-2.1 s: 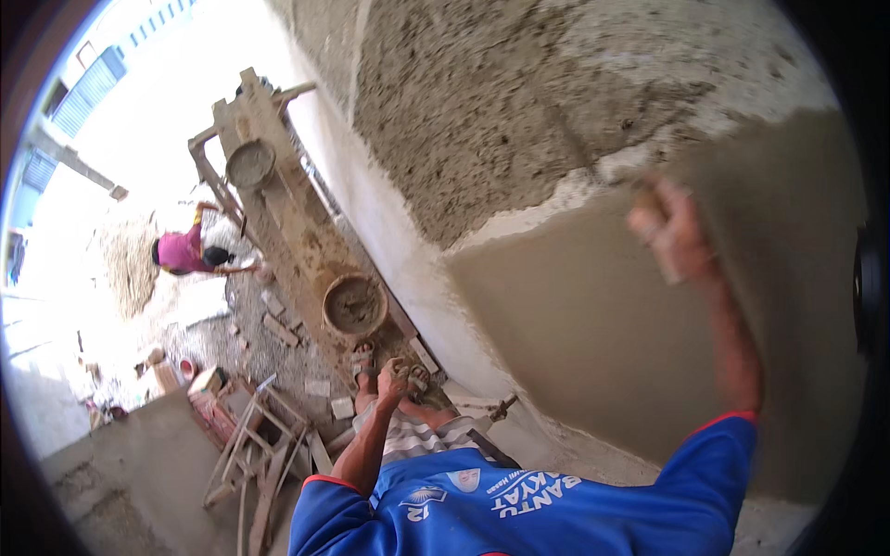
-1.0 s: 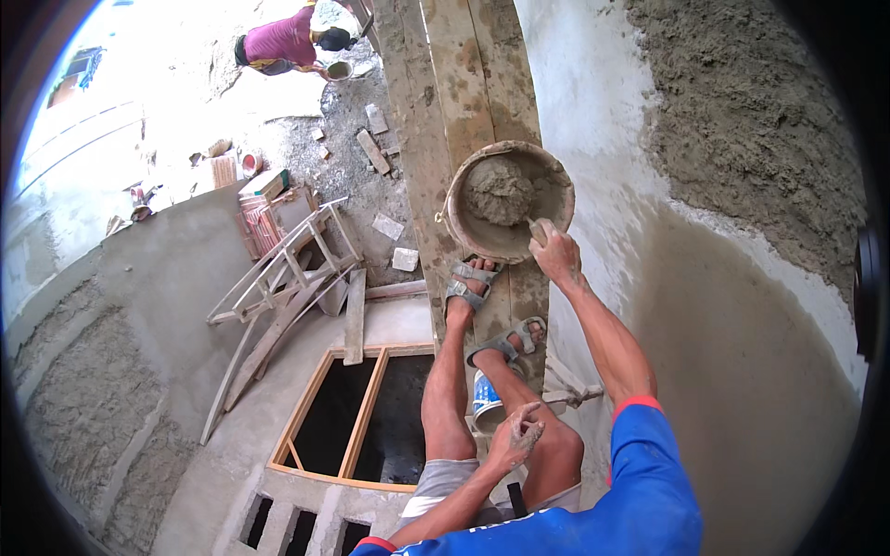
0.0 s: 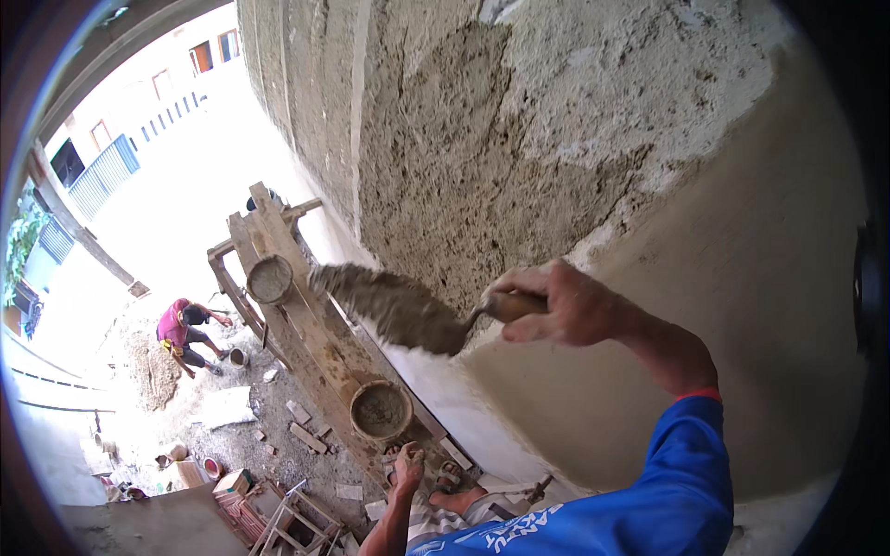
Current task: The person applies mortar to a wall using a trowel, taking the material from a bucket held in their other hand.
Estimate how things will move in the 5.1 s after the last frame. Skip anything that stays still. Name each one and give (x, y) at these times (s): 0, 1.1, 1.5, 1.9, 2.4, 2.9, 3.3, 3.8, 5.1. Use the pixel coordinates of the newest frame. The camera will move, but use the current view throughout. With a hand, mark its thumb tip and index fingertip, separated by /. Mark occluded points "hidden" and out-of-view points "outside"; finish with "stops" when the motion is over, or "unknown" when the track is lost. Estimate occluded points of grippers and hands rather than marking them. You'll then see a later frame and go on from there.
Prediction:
pointed trowel with wooden handle: (438, 327) (409, 397) (376, 407) (388, 394) (397, 420) (417, 406) (495, 387) (676, 188) (508, 418)
round mortar bucket with wire handle: (381, 410) (381, 410) (371, 420) (372, 414) (368, 411) (389, 411) (392, 418) (412, 442) (467, 418)
left hand: (421, 452)/(416, 445) (421, 441)/(418, 445) (404, 441)/(398, 444) (380, 438)/(378, 435) (373, 441)/(369, 434) (374, 447)/(367, 432) (359, 456)/(353, 440) (380, 466)/(373, 452) (424, 445)/(421, 422)
right hand: (506, 336)/(491, 301) (428, 405)/(427, 399) (399, 407)/(394, 404) (406, 396)/(404, 394) (415, 424)/(412, 416) (453, 423)/(446, 405) (584, 398)/(555, 349) (714, 231)/(706, 200) (543, 437)/(536, 412)

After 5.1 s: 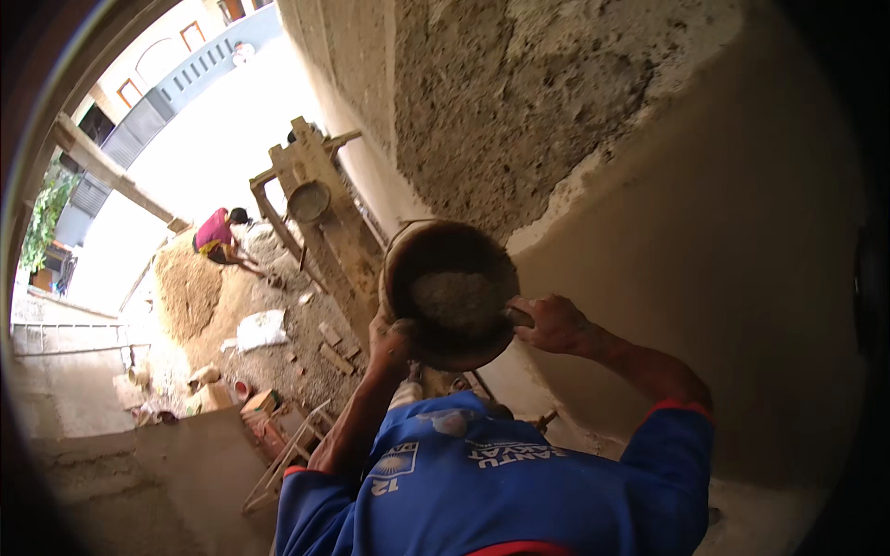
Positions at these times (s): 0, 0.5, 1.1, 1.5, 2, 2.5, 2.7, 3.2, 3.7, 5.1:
pointed trowel with wooden handle: (489, 306) (454, 165) (493, 229) (483, 293) (444, 264) (444, 93) outside (473, 236) (485, 290) (512, 90)
round mortar bucket with wire handle: (449, 295) (391, 295) (419, 285) (433, 265) (410, 253) (359, 260) (367, 269) (418, 264) (462, 269) (393, 208)
left hand: (417, 322)/(418, 304) (359, 328)/(357, 317) (387, 311)/(389, 299) (406, 289)/(404, 271) (377, 282)/(380, 273) (328, 301)/(322, 292) (344, 313)/(339, 300) (385, 287)/(383, 268) (422, 301)/(420, 266) (363, 242)/(362, 221)
right hand: (519, 328)/(515, 305) (519, 180)/(504, 158) (550, 229)/(539, 208) (499, 305)/(496, 293) (477, 285)/(474, 259) (498, 107)/(493, 102) (616, 18)/(625, 15) (518, 245)/(513, 232) (500, 303)/(494, 286) (572, 109)/(563, 90)

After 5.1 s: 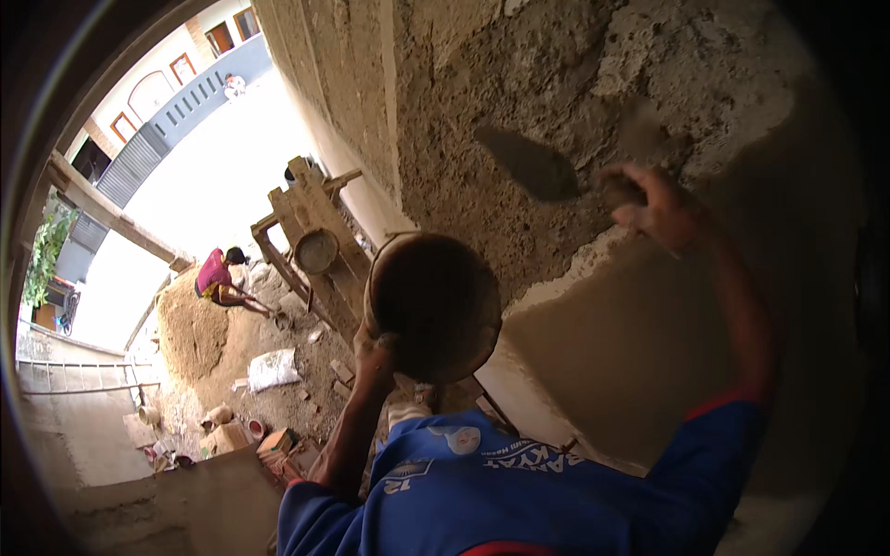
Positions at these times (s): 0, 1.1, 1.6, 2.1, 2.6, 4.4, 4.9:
pointed trowel with wooden handle: (559, 178) (503, 290) (445, 74) (555, 118) (535, 297) (568, 271) (548, 357)
round mortar bucket with wire handle: (432, 306) (464, 283) (393, 284) (412, 300) (487, 281) (498, 301) (544, 340)
left hand: (399, 333)/(395, 308) (418, 305)/(415, 278) (356, 314)/(349, 288) (377, 327)/(372, 301) (447, 301)/(447, 260) (455, 328)/(449, 284) (505, 350)/(502, 303)
right hand: (623, 206)/(611, 177) (537, 320)/(532, 286) (531, 93)/(513, 74) (617, 162)/(610, 131) (541, 315)/(539, 302) (618, 282)/(608, 255) (557, 369)/(550, 354)

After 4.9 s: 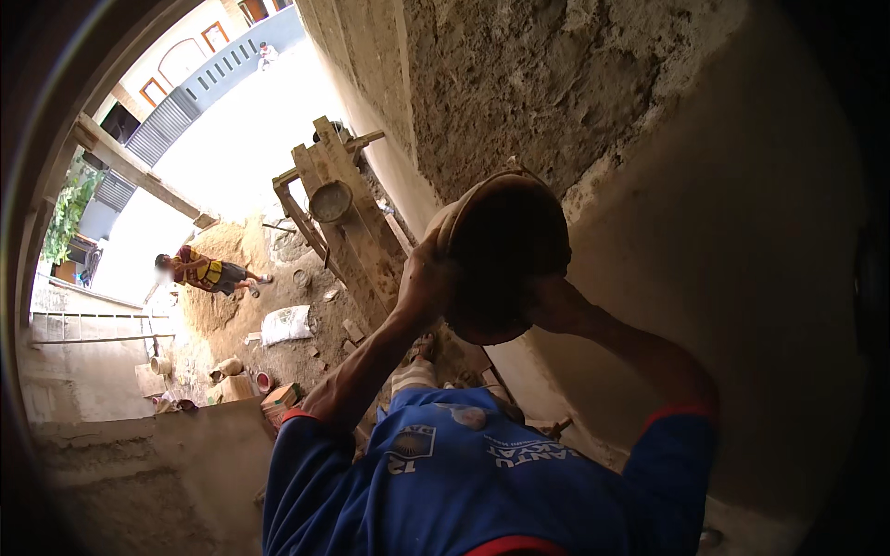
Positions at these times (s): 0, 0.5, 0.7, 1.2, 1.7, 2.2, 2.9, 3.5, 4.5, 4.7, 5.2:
pointed trowel with wooden handle: (517, 289) (493, 236) (455, 172) outside (525, 227) (508, 285) (479, 206) (713, 38) (603, 295) (583, 298) (538, 314)
round mortar bucket with wire handle: (501, 256) (454, 224) (414, 202) (398, 228) (460, 242) (488, 243) (439, 213) (436, 255) (536, 301) (544, 291) (533, 279)
left hand: (457, 261)/(459, 216) (401, 248)/(403, 211) (359, 231)/(357, 195) (351, 261)/(349, 229) (411, 257)/(417, 215) (452, 247)/(459, 206) (388, 236)/(386, 203) (385, 282)/(382, 248) (481, 312)/(487, 266) (492, 305)/(494, 255) (489, 295)/(485, 256)
right hand: (526, 303)/(520, 287) (538, 272)/(537, 239) (541, 218)/(531, 158) (699, 4)/outside (547, 242)/(543, 229) (515, 300)/(507, 285) (538, 246)/(542, 204) (740, 68)/(745, 49) (619, 316)/(614, 293) (604, 320)/(604, 306) (548, 322)/(551, 312)

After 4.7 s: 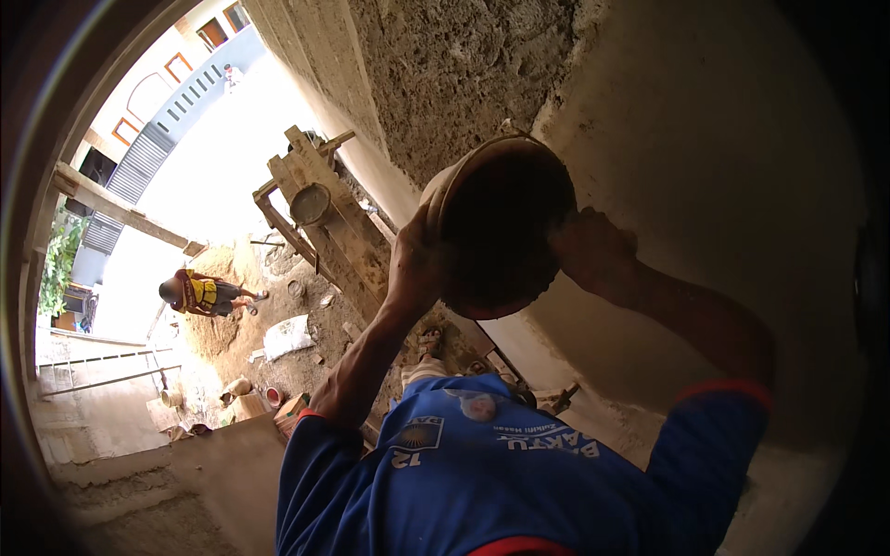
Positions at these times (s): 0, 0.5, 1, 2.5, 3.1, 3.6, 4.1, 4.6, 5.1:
pointed trowel with wooden handle: (545, 234) (506, 259) (484, 192) (467, 216) (485, 200) (495, 178) (484, 211) (405, 78) outside
round mortar bucket with wire handle: (499, 227) (489, 219) (436, 184) (438, 200) (434, 179) (442, 169) (446, 161) (359, 101) (339, 139)
left hand: (450, 246)/(446, 201) (447, 239)/(440, 205) (385, 223)/(378, 189) (413, 247)/(398, 213) (390, 217)/(384, 177) (401, 197)/(392, 164) (403, 185)/(398, 154) (304, 159)/(302, 132) (295, 195)/(284, 169)
right hand: (571, 252)/(568, 239) (517, 265)/(520, 256) (532, 223)/(531, 183) (470, 229)/(475, 215) (511, 212)/(496, 189) (522, 194)/(516, 178) (491, 216)/(491, 202) (482, 109)/(470, 58) outside

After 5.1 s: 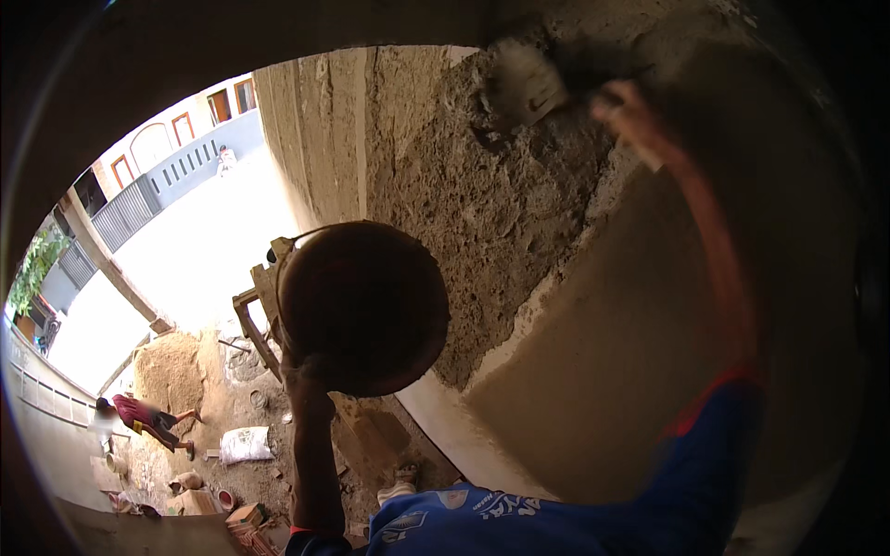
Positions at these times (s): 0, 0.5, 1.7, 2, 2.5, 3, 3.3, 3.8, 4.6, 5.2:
pointed trowel with wooden handle: (545, 95) (498, 336) (488, 371) (490, 332) (478, 315) (515, 302) (506, 345) (475, 375) (413, 190) (561, 49)
round mortar bucket with wire handle: (363, 307) (432, 340) (450, 340) (457, 337) (457, 334) (457, 332) (469, 337) (461, 342) (352, 285) (370, 319)
left hand: (319, 359)/(305, 327) (390, 373)/(379, 340) (407, 369)/(396, 338) (419, 370)/(407, 340) (435, 375)/(419, 341) (443, 370)/(417, 343) (439, 360)/(421, 332) (438, 373)/(414, 343) (313, 336)/(295, 304) (337, 361)/(320, 333)
right hand: (590, 102)/(606, 85) (560, 337)/(549, 308) (508, 379)/(499, 358) (506, 349)/(504, 327) (506, 334)/(502, 326) (537, 314)/(537, 313) (523, 356)/(518, 345) (479, 382)/(478, 377) (529, 211)/(515, 154) (586, 69)/(601, 50)

